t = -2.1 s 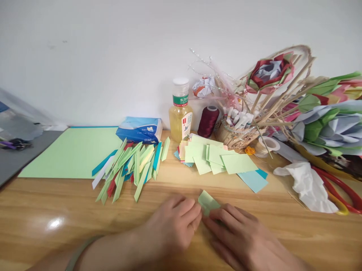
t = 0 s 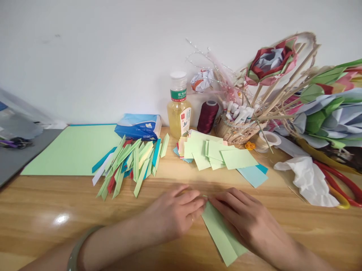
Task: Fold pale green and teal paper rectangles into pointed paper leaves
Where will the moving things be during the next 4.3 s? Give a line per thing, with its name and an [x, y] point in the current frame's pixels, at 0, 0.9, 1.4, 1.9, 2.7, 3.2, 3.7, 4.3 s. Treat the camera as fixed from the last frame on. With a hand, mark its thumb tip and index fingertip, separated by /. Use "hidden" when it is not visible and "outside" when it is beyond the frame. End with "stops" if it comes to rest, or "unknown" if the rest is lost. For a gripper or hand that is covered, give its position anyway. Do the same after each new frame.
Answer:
pale green folded paper: [222, 233] [217, 201] [215, 201] [214, 200] [214, 200] [219, 203] [227, 233] [225, 236]
left hand: [199, 212]/[205, 206] [203, 221]/[209, 217] [200, 226]/[204, 222] [199, 235]/[200, 231] [204, 227]/[205, 228] [203, 222]/[202, 220] unknown
right hand: [224, 208]/[209, 204] [225, 213]/[216, 213] [222, 219]/[220, 225] [220, 211]/[223, 222] [220, 210]/[222, 220] [237, 231]/[223, 231] [227, 206]/[220, 207] [224, 207]/[219, 207]

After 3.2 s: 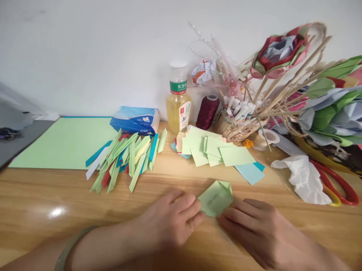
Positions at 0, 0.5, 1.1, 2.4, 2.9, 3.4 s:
pale green folded paper: [215, 199] [222, 228] [220, 230] [220, 234] [211, 214] [209, 194]
right hand: [233, 226]/[219, 226] [223, 202]/[216, 202] [221, 203]/[215, 202] [231, 217]/[217, 215] [225, 228]/[214, 223] [220, 216]/[214, 211]

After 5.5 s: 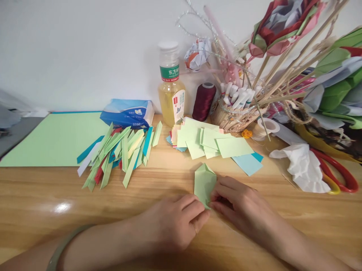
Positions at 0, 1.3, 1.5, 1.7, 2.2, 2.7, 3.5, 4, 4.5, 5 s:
left hand: [203, 218]/[202, 218] [190, 195]/[190, 194] [188, 194]/[189, 197] [187, 192]/[186, 198] [186, 187]/[185, 198] [193, 189]/[191, 195] [187, 186]/[189, 194] stops
right hand: [215, 198]/[216, 205] [222, 184]/[216, 182] [223, 191]/[215, 187] [222, 194]/[211, 185] [226, 193]/[220, 191] [224, 192]/[219, 197] [221, 189]/[219, 196] [218, 184]/[220, 193] stops

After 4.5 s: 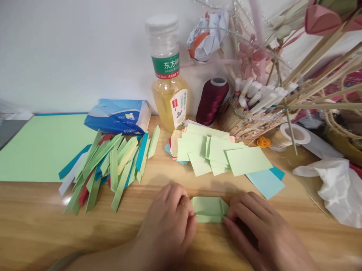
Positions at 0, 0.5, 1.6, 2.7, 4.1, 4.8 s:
pale green folded paper: [208, 209] [208, 210] [211, 215] [204, 226] [204, 193] [205, 191]
left hand: [188, 210]/[189, 218] [188, 209]/[189, 219] [188, 227]/[190, 224] [196, 230]/[196, 220] [186, 198]/[184, 198] [192, 195]/[192, 200]
right hand: [228, 214]/[231, 227] [228, 212]/[231, 227] [253, 243]/[225, 234] [230, 234]/[211, 215] [224, 208]/[210, 193] [227, 201]/[218, 201]

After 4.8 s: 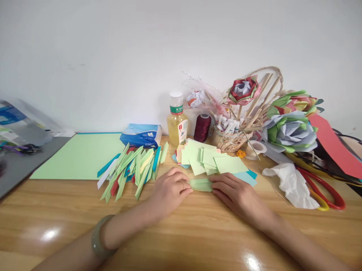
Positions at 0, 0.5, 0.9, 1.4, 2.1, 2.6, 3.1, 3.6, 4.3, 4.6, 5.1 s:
pale green folded paper: [201, 184] [200, 181] [200, 183] [202, 183] [202, 183] [202, 182] [196, 182] [199, 184] [204, 193] [201, 193] [201, 190]
left hand: [193, 187]/[192, 191] [191, 183]/[191, 187] [190, 185]/[190, 187] [193, 185]/[199, 184] [192, 196]/[198, 188] [190, 195]/[197, 188] [192, 195]/[196, 188] [188, 196]/[194, 188] [189, 200]/[194, 198] [196, 197]/[193, 199] [192, 187]/[192, 193]
right hand: [215, 188]/[210, 190] [212, 182]/[211, 187] [211, 181]/[212, 187] [210, 181]/[212, 187] [209, 180]/[212, 186] [208, 181]/[212, 186] [205, 202]/[199, 181] [210, 220]/[205, 182] [220, 201]/[213, 197] [215, 199]/[210, 201] [210, 189]/[212, 198]

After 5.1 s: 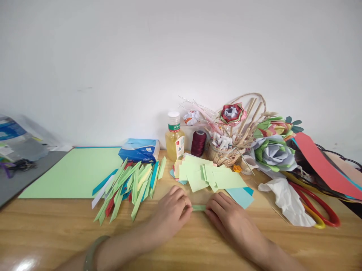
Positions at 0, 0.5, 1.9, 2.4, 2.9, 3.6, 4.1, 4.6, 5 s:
pale green folded paper: [199, 208] [198, 207] [203, 206] [204, 205] [200, 204] [197, 206] [197, 203] [190, 219] [191, 212]
left hand: [189, 205]/[189, 211] [188, 203]/[187, 206] [190, 212]/[195, 207] [182, 211]/[193, 210] [178, 210]/[191, 209] [193, 210]/[194, 211] [196, 209]/[194, 216] [203, 218]/[201, 225] [204, 219]/[199, 229]
right hand: [207, 207]/[209, 216] [208, 204]/[209, 210] [228, 216]/[211, 202] [224, 219]/[214, 200] [219, 230]/[207, 208] [205, 204]/[204, 211] [197, 194]/[202, 202] [192, 204]/[193, 215] [194, 199]/[196, 220]

